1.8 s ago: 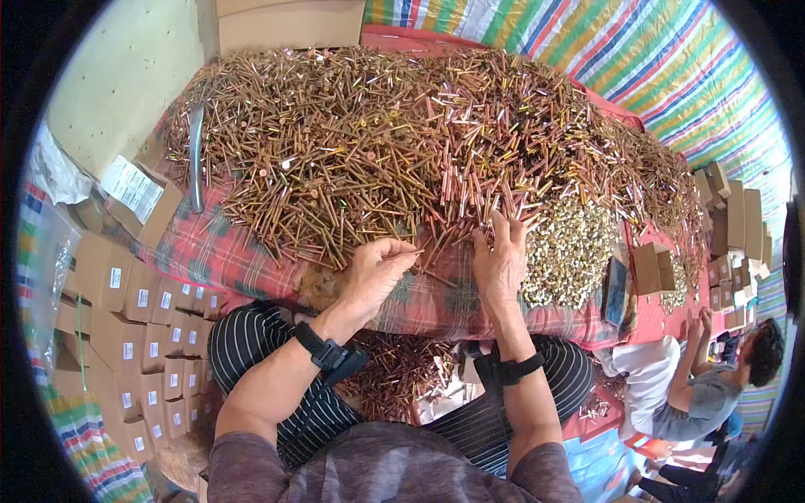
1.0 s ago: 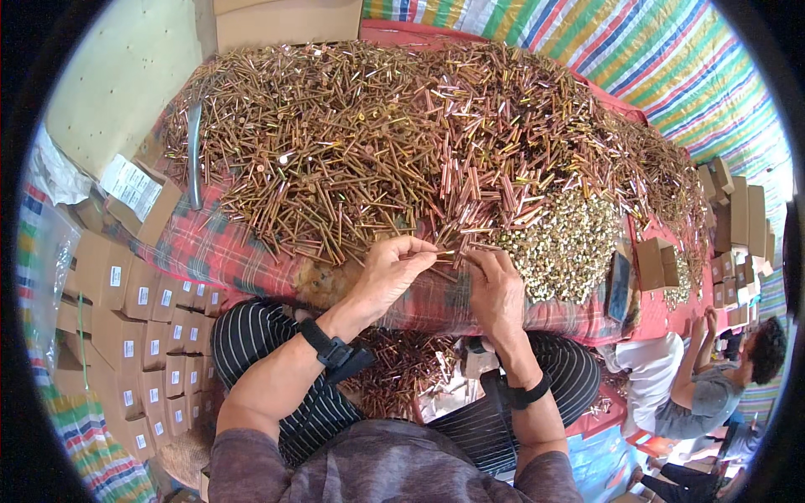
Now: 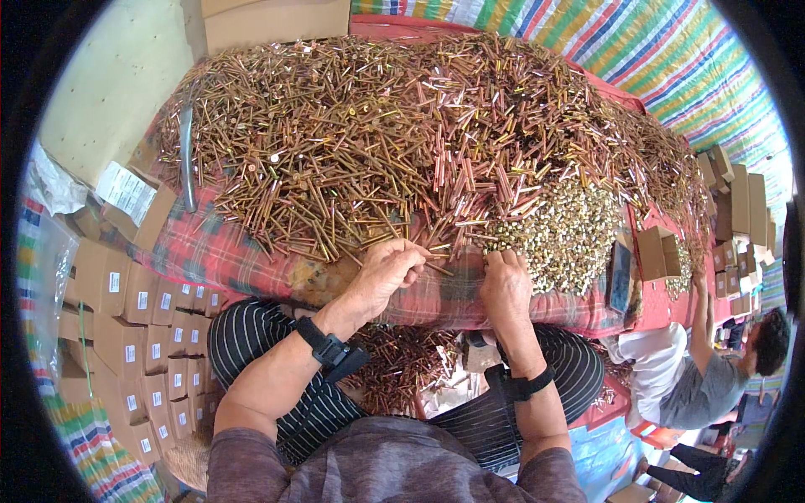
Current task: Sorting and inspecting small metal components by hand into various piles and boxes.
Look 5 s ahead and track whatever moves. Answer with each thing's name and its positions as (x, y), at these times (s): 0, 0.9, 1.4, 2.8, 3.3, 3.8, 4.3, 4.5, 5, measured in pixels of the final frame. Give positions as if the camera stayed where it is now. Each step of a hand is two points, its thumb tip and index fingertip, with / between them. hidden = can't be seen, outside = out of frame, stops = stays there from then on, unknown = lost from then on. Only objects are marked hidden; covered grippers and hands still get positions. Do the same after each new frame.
brass-colored bolt: hidden hidden hidden hidden hidden hidden (400, 231) (402, 235) (412, 253)
right hand: (492, 270)/(491, 265) (455, 264)/(449, 260) (451, 269)/(446, 259) (444, 269)/(449, 270) (439, 276)/(448, 294) (452, 260)/(448, 252) (446, 261)/(449, 252) (440, 278)/(441, 262) (444, 276)/(446, 260)

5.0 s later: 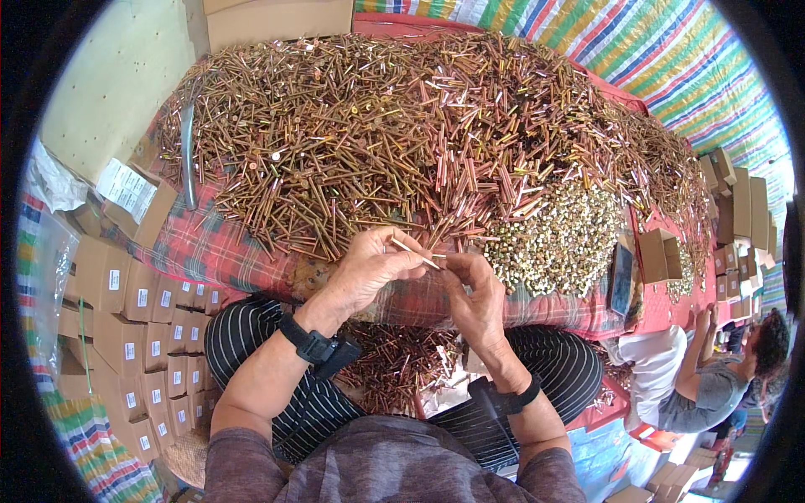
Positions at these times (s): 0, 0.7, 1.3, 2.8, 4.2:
brass-colored bolt: (414, 253) (435, 256) (439, 257) hidden hidden
left hand: (419, 253)/(421, 248) (425, 265)/(432, 262) (426, 263)/(430, 261) (374, 244)/(370, 237) (431, 277)/(438, 274)
right hand: (446, 276)/(448, 260) (491, 263)/(486, 256) (446, 274)/(443, 265) (460, 272)/(474, 256) (455, 277)/(453, 264)

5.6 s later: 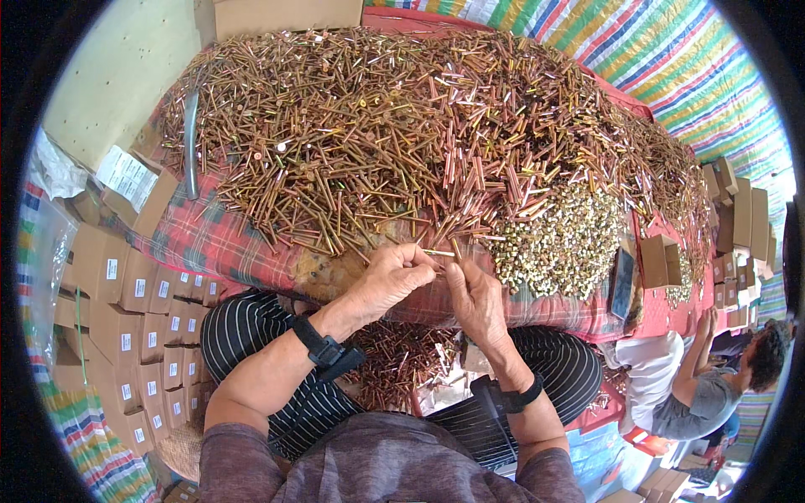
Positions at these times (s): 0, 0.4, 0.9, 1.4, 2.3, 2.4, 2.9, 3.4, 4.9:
brass-colored bolt: hidden hidden hidden (424, 243) (439, 253) (439, 254) (438, 254) (442, 254) hidden
left hand: (433, 272)/(434, 271) (435, 291)/(435, 290) (407, 223)/(412, 220) (417, 234)/(414, 228) (425, 253)/(434, 256) (423, 252)/(433, 255) (424, 251)/(431, 254) (429, 257)/(434, 256) (416, 254)/(421, 247)
right hand: (447, 272)/(451, 273) (447, 268)/(443, 281) (461, 266)/(468, 256) (461, 271)/(464, 261) (496, 246)/(495, 237) (490, 253)/(488, 243) (493, 259)/(495, 259) (472, 261)/(475, 254) (472, 270)/(469, 259)

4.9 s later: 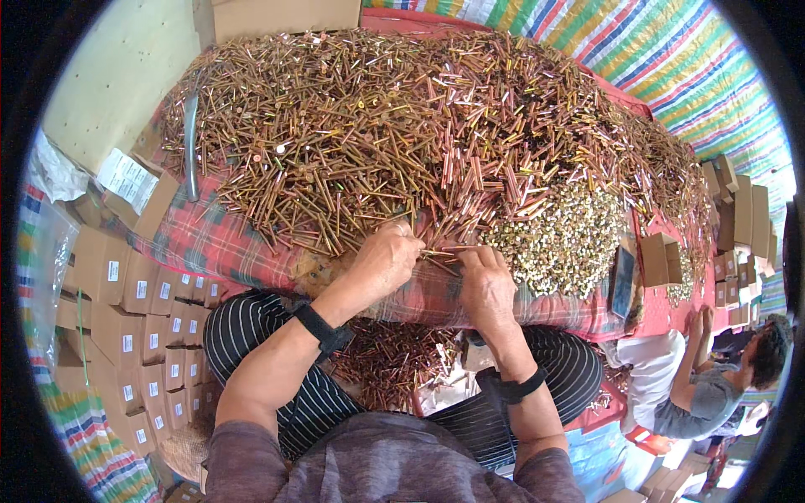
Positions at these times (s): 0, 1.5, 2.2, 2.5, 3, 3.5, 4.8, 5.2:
brass-colored bolt: hidden (433, 253) (442, 262) (440, 257) (440, 262) (439, 269) hidden hidden
brass-colored bolt: hidden hidden hidden hidden hidden hidden (417, 239) (430, 256)
left hand: (414, 254)/(419, 247) (419, 248)/(416, 241) (429, 262)/(434, 264) (424, 257)/(431, 256) (429, 260)/(433, 258) (431, 269)/(432, 268) (421, 239)/(420, 240) (419, 245)/(415, 242)
right hand: (471, 269)/(468, 258) (472, 256)/(476, 247) (467, 260)/(468, 254) (479, 257)/(481, 255) (453, 263)/(451, 258) (446, 268)/(453, 281) (436, 279)/(443, 249) (463, 256)/(473, 238)

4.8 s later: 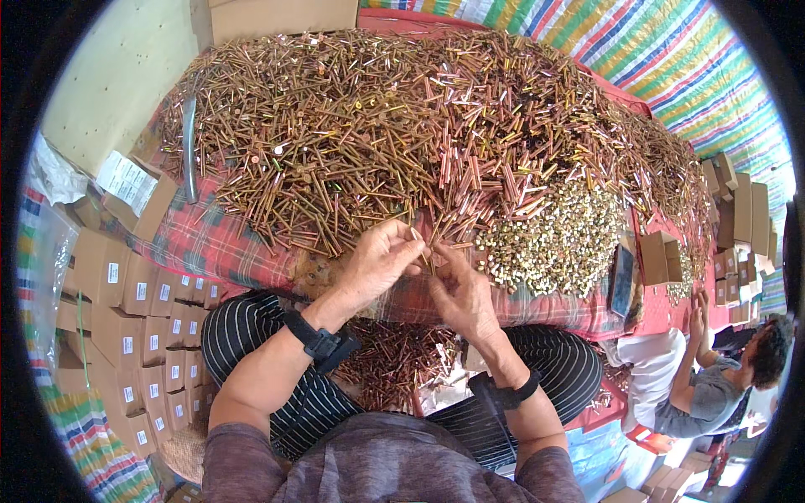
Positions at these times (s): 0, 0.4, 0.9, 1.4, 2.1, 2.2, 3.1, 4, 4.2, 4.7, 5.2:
brass-colored bolt: (416, 239) (429, 256) (427, 253) (433, 256) (434, 258) (432, 259) (432, 262) (439, 268) stops
left hand: (421, 239)/(420, 240) (418, 245)/(414, 242) (420, 248)/(415, 243) (425, 252)/(425, 249) (426, 260)/(430, 257) (425, 260)/(429, 257) (424, 262)/(428, 260) (428, 267)/(432, 266) (430, 270)/(432, 269) stops
right hand: (436, 279)/(443, 249) (463, 256)/(473, 238) (476, 255)/(477, 248) (478, 257)/(481, 248) (490, 272)/(492, 267) (491, 269)/(492, 265) (473, 261)/(476, 259) (446, 275)/(447, 264) (447, 274)/(451, 272) (445, 271)/(454, 281) (443, 275)/(452, 281)

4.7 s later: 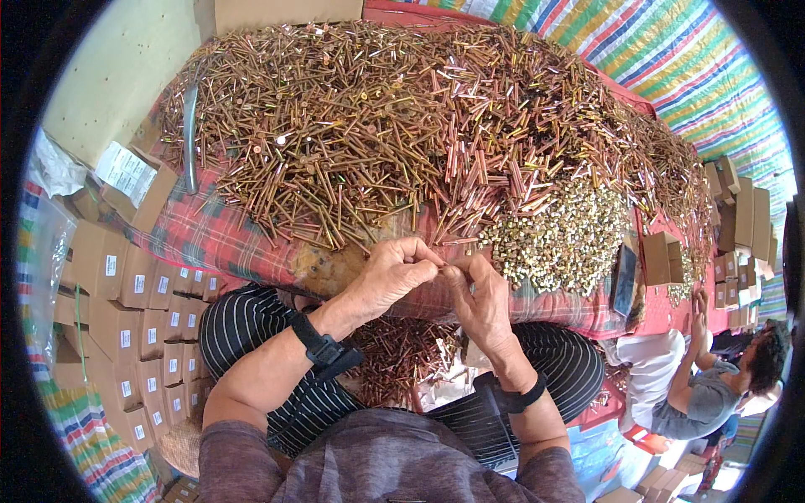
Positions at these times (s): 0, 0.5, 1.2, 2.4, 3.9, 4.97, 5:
bolt with copper-colored sleeve: hidden hidden hidden (454, 253) (442, 261) (415, 338) (415, 338)
left hand: (435, 269)/(437, 267) (436, 271)/(438, 268) (431, 270)/(433, 266) (434, 261)/(442, 256) (434, 263)/(437, 260) (427, 306)/(427, 295) (410, 287)/(414, 276)
right hand: (450, 266)/(459, 277) (447, 271)/(456, 276) (462, 261)/(455, 245) (491, 246)/(489, 243) (451, 263)/(451, 260) (452, 265)/(462, 280) (454, 263)/(464, 278)

